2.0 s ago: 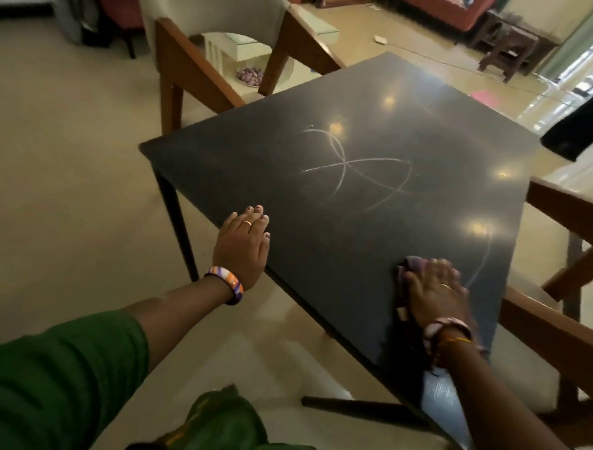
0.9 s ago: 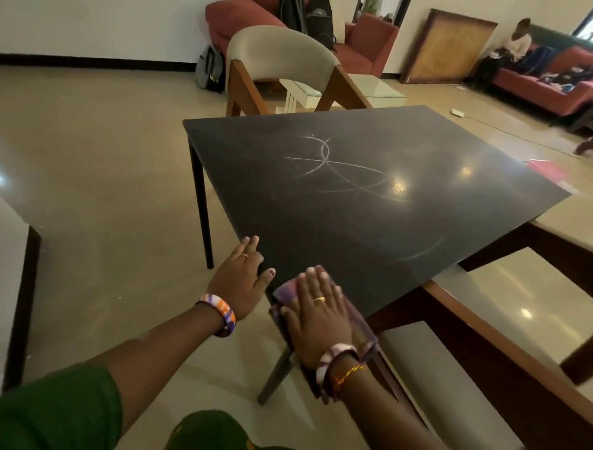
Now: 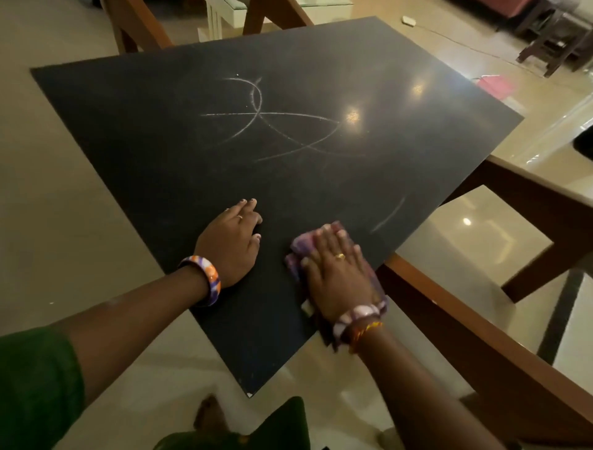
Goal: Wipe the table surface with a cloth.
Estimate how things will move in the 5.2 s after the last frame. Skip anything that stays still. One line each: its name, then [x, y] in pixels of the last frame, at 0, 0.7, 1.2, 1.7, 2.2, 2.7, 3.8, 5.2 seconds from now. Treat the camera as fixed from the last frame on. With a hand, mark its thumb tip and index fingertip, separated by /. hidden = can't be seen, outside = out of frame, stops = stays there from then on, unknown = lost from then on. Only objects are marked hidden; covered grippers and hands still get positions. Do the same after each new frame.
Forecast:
purple checkered cloth: [334, 276] [403, 210] [381, 208] [335, 198] [348, 182] [354, 213] [235, 212] [190, 115]
left hand: [259, 228]/[260, 208] [325, 194]/[320, 181] [316, 193]/[313, 182] [246, 196]/[226, 181] [189, 161]/[172, 135] [175, 143]/[162, 122] [176, 145]/[168, 124] [135, 80]/[154, 65]
right hand: [310, 256]/[316, 224] [391, 185]/[398, 166] [355, 200]/[349, 174] [306, 195]/[301, 168] [321, 160]/[335, 143] [326, 186]/[346, 171] [207, 185]/[240, 164] [178, 90]/[209, 84]

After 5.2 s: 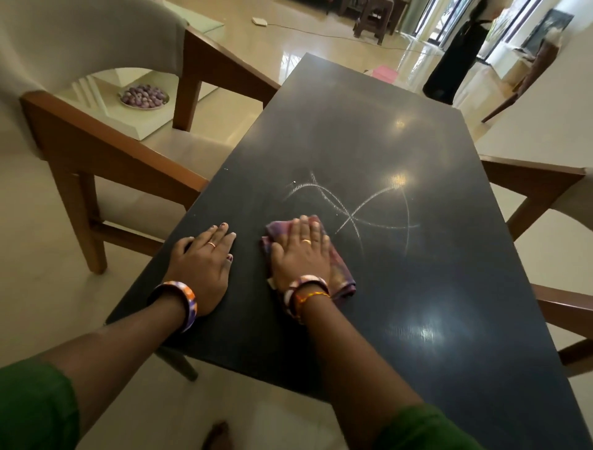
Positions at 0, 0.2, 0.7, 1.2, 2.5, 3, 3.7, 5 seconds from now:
purple checkered cloth: [308, 258] [318, 260] [381, 274] [402, 281] [326, 244] [377, 245] [353, 261] [436, 275]
left hand: [229, 252]/[232, 222] [229, 252]/[231, 220] [231, 252]/[232, 221] [230, 254]/[229, 224] [232, 256]/[231, 224] [238, 250]/[233, 220] [239, 250]/[233, 220] [287, 228]/[245, 207]
right hand: [282, 239]/[302, 214] [291, 239]/[307, 213] [352, 246]/[374, 229] [381, 255]/[397, 237] [308, 222]/[296, 207] [369, 226]/[351, 217] [331, 238]/[317, 224] [412, 258]/[397, 238]

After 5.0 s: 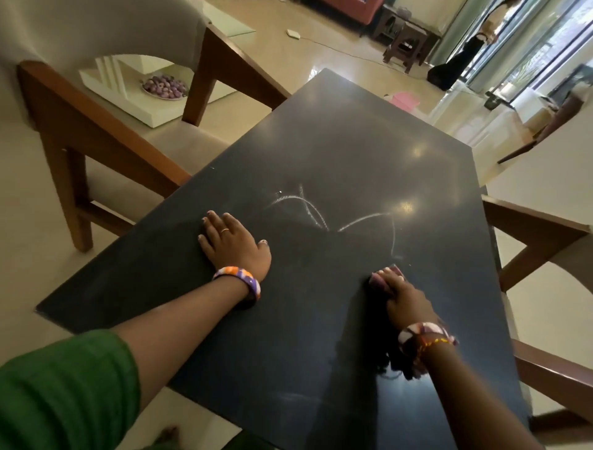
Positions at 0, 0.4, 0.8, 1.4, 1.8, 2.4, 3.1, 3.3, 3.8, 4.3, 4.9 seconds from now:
purple checkered cloth: [408, 314] [415, 275] [412, 233] [400, 234] [426, 237] [423, 233] [404, 248] [393, 257] [385, 267] [375, 272] [360, 274]
left hand: [260, 238]/[220, 209] [254, 223]/[215, 214] [254, 220]/[215, 213] stops
right hand: [386, 291]/[375, 267] [400, 264]/[378, 238] [396, 223]/[381, 212] [379, 214]/[366, 206] [415, 219]/[407, 214] [414, 213]/[409, 209] [383, 237]/[368, 218] [373, 235]/[357, 219] [359, 254]/[340, 235] [350, 259]/[330, 236] [331, 257]/[310, 235]

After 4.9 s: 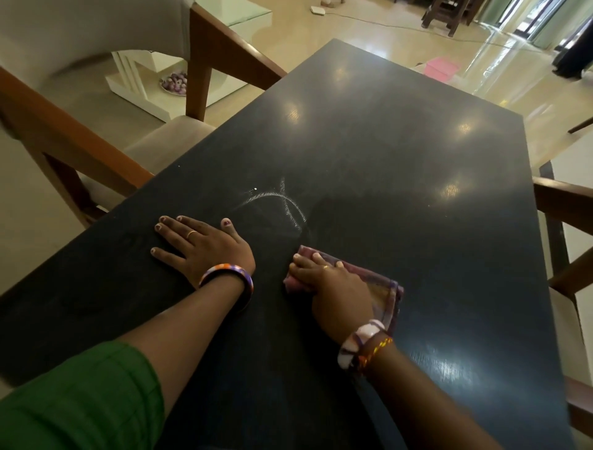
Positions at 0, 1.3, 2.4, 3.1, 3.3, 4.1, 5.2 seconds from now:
purple checkered cloth: [347, 289] [329, 240] [218, 178] [285, 225] [261, 228] [298, 211] [244, 176]
left hand: [222, 223]/[174, 218] [163, 160]/[164, 165] [123, 198]/[99, 166] [136, 180]/[135, 217] [137, 181]/[137, 224] [139, 182]/[139, 226] [100, 215]/[123, 252]
right hand: [310, 269]/[285, 241] [296, 210]/[316, 190] [181, 154]/[195, 137] [261, 203]/[268, 186] [246, 213]/[240, 185] [280, 190]/[279, 182] [218, 164]/[217, 149]

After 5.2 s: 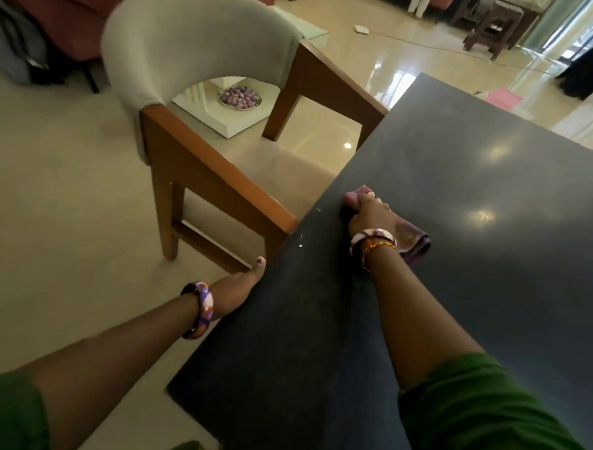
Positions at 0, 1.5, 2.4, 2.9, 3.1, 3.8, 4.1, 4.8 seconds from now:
purple checkered cloth: [387, 227] [254, 402] [337, 236] outside outside outside outside outside
left hand: [257, 260]/[263, 293] [160, 444]/[162, 418] [225, 317]/[219, 347] outside/[225, 406] outside/[246, 421] outside outside outside
right hand: [363, 214]/[356, 195] [201, 372]/[191, 336] [286, 231]/[311, 202] outside/[414, 407] outside outside outside outside

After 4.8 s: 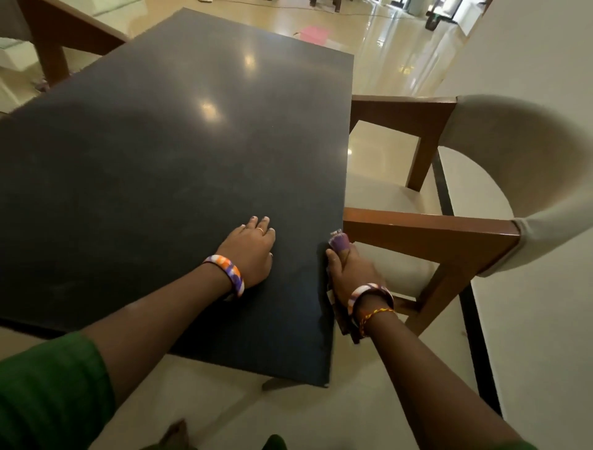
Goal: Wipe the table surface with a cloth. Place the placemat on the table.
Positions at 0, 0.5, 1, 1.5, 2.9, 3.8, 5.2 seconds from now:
purple checkered cloth: [345, 283] [451, 212] [499, 170] [482, 129] [423, 65] [346, 23] [314, 38]
left hand: [280, 248]/[282, 222] [406, 244]/[393, 236] [485, 201]/[463, 197] [514, 149]/[482, 151] [438, 51]/[436, 46] [347, 11]/[348, 12] [313, 44]/[311, 47]
right hand: [334, 248]/[345, 246] [440, 227]/[425, 195] [499, 180]/[484, 161] [510, 133]/[497, 104] [438, 46]/[431, 49] [357, 8]/[350, 6] [328, 44]/[320, 43]

